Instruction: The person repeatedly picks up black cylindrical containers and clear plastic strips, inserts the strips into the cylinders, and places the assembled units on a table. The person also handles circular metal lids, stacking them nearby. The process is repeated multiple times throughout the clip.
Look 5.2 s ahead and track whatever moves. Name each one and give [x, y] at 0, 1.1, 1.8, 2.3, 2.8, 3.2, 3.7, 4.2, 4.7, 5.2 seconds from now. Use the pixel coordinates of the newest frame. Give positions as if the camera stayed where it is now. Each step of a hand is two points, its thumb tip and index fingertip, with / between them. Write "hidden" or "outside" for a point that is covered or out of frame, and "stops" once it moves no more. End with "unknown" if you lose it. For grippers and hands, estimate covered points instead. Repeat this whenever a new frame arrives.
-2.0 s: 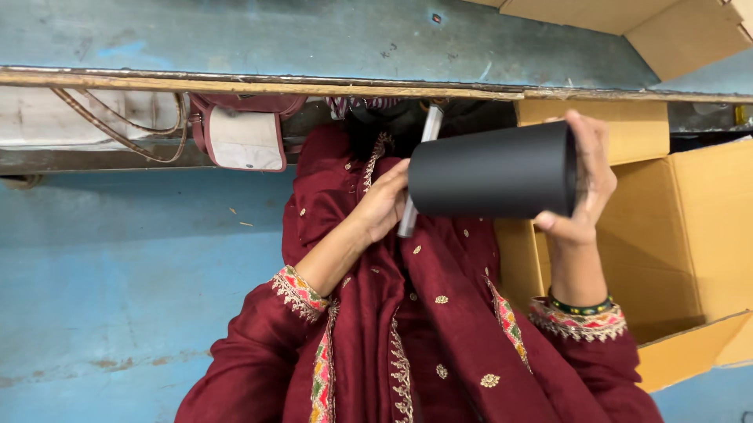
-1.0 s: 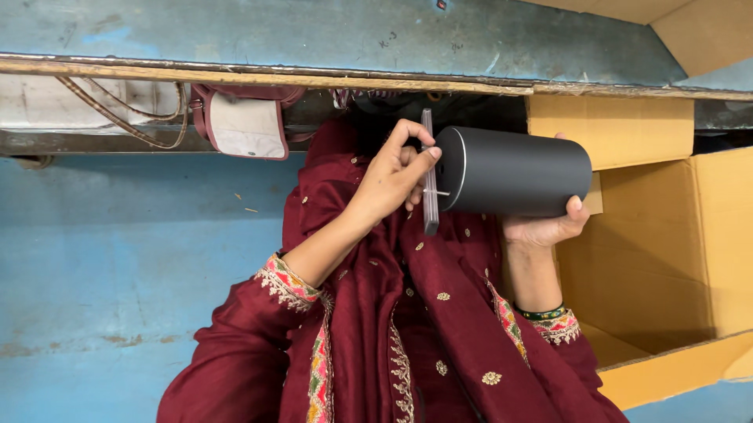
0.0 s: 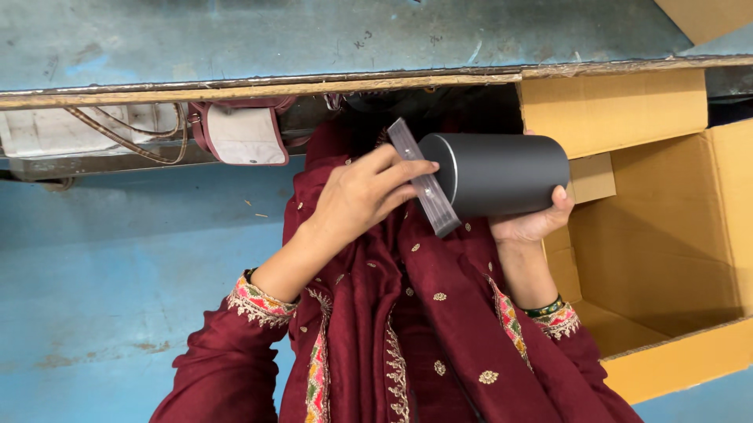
clear plastic bar with pins: [424, 177] [387, 182] [336, 200] [277, 189] outside [53, 87] [346, 98] [409, 93] [401, 85] [421, 126]
black metal cylinder: [497, 175] [526, 192] hidden hidden hidden hidden hidden hidden hidden hidden
black metal cylinder: hidden outside outside outside outside outside [451, 81] [468, 100] [464, 104] [459, 118]
round dark metal lid: [437, 170] [388, 180] [344, 190] [290, 174] outside outside stops
round dark metal lid: hidden hidden hidden hidden hidden hidden [393, 99] [417, 117] [409, 120] [429, 131]
left hand: [415, 193]/[432, 164] [378, 171]/[393, 165] [300, 170]/[337, 166] [275, 175]/[258, 145] outside [35, 61]/[36, 30] [357, 94]/[341, 49] [417, 123]/[405, 78] [412, 116]/[395, 75] [399, 157]/[423, 92]
right hand: [560, 189]/[539, 138] [549, 246]/[611, 141] unknown

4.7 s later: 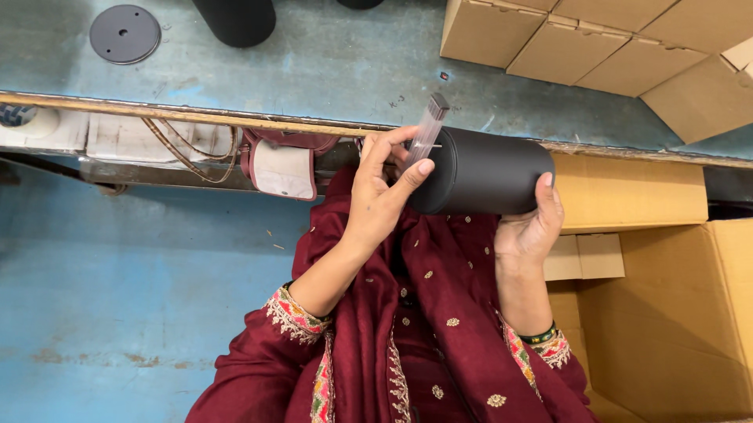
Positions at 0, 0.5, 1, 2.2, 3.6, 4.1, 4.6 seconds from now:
clear plastic bar with pins: [424, 141] [435, 174] [418, 217] [402, 181] [352, 251] [385, 249] [80, 85]
black metal cylinder: [482, 172] [476, 184] [452, 211] [484, 181] hidden hidden hidden
round dark metal lid: [428, 174] [444, 182] [429, 205] hidden [364, 236] [392, 237] [71, 61]
left hand: [430, 167]/[420, 133] [413, 197]/[440, 146] [411, 228]/[430, 208] [397, 166]/[413, 163] [354, 255]/[355, 232] [375, 237]/[390, 231] [46, 45]/[76, 38]
right hand: [551, 176]/[535, 161] [536, 181]/[518, 168] [502, 191]/[475, 185] [530, 192]/[526, 191] unknown

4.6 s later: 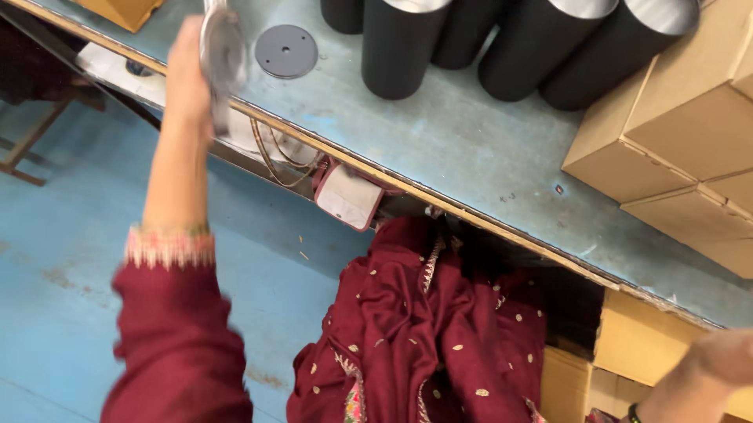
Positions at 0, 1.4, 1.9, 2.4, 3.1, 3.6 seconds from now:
clear plastic bar with pins: [216, 68] [501, 202] [497, 219] [501, 248] [483, 267] [484, 255]
black metal cylinder: [400, 45] [536, 255] [537, 262] [533, 265] [539, 274] [537, 278]
round dark metal lid: [225, 52] [287, 47] stops
round dark metal lid: hidden [489, 241] [484, 243] [478, 244] [495, 258] [495, 262]
left hand: [207, 29]/[231, 29] [492, 225]/[498, 194] [489, 245]/[494, 208] [492, 267]/[505, 234] [464, 286]/[494, 260] [490, 245]/[484, 215]
right hand: [747, 290]/[742, 276] [622, 268]/[605, 252] [618, 276]/[599, 257] [606, 277]/[589, 259] [614, 290]/[598, 270] [611, 293]/[593, 277]

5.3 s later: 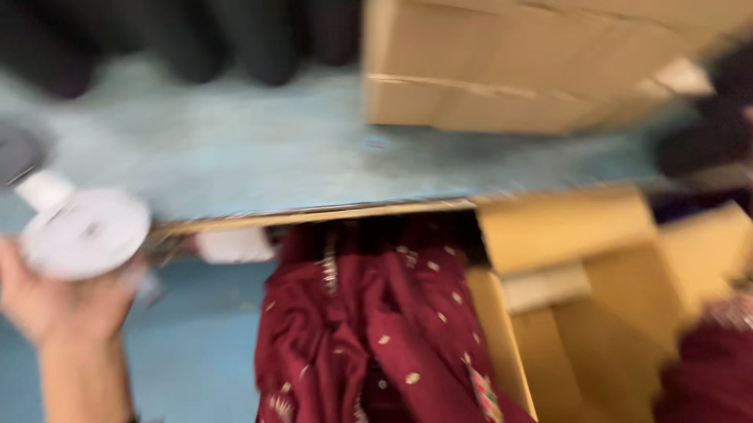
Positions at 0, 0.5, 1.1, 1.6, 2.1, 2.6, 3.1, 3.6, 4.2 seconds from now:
clear plastic bar with pins: [82, 229] [69, 226] [53, 222] [228, 253] [326, 221] [335, 225] [357, 251] [373, 243] [357, 259]
black metal cylinder: [261, 38] [261, 38] [261, 38] [320, 90] [419, 190] [424, 203] [419, 207] [410, 228] [422, 217]
round dark metal lid: [86, 233] [39, 198] outside stops
round dark metal lid: hidden hidden hidden hidden [359, 209] [354, 227] [377, 242] [355, 268] [348, 251]
left hand: [6, 248]/[77, 204] outside [19, 223]/[32, 193] [225, 255]/[220, 227] [331, 234]/[320, 192] [344, 227]/[324, 191] [313, 272]/[351, 242] [365, 270]/[338, 227] [348, 262]/[338, 232]

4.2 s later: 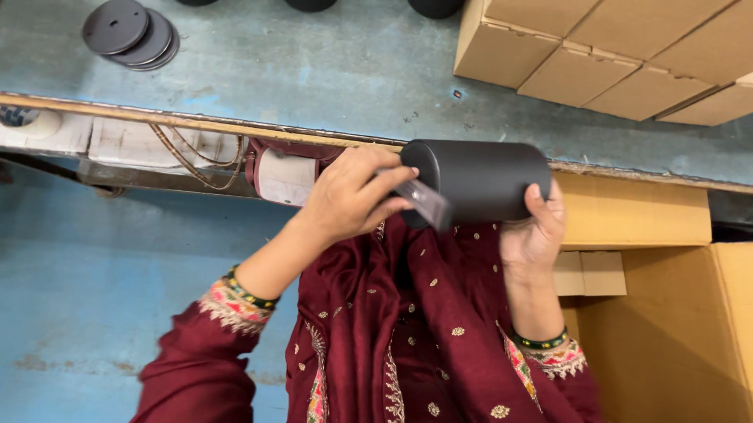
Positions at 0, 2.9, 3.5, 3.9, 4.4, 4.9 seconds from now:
clear plastic bar with pins: [418, 197] [193, 161] [248, 215] [370, 189] [419, 197] [441, 245]
black metal cylinder: [311, 5] [311, 5] outside [471, 192] [489, 221] [476, 224]
round dark metal lid: [416, 182] [113, 32] stops
round dark metal lid: hidden hidden hidden [431, 203] [455, 227] [434, 227]
left hand: [408, 200]/[407, 168] [170, 149]/[196, 135] [232, 201]/[246, 185] [371, 192]/[367, 168] [423, 220]/[415, 184] [432, 248]/[439, 226]
right hand: [531, 188]/[532, 164] [560, 119]/[623, 56] outside [545, 181]/[529, 161] [560, 218]/[540, 195] [541, 223]/[527, 204]

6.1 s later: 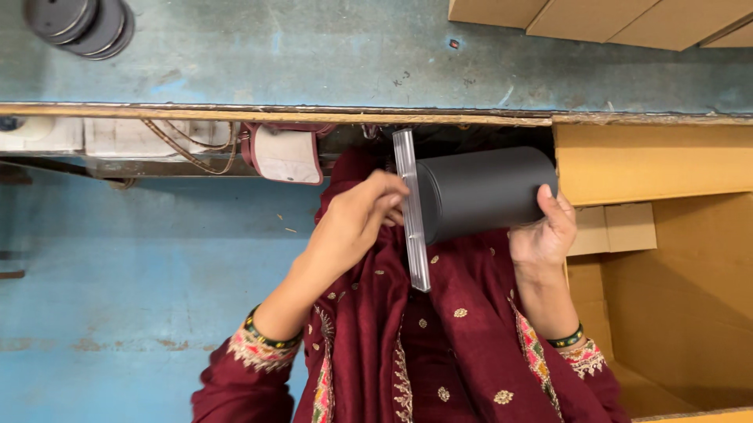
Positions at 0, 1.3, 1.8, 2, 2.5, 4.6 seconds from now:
clear plastic bar with pins: [412, 209] [436, 197] [427, 199] [431, 218] [403, 163] outside
round dark metal lid: [424, 202] [437, 194] [442, 198] [440, 197] [410, 194] [85, 19]
left hand: [397, 198]/[405, 182] [430, 207]/[419, 174] [402, 215]/[439, 198] [424, 230]/[428, 192] [397, 186]/[411, 170] [74, 7]/outside
right hand: [546, 188]/[535, 174] [563, 184]/[550, 167] [558, 182]/[546, 167] [553, 179]/[543, 166] [548, 201]/[549, 187] unknown

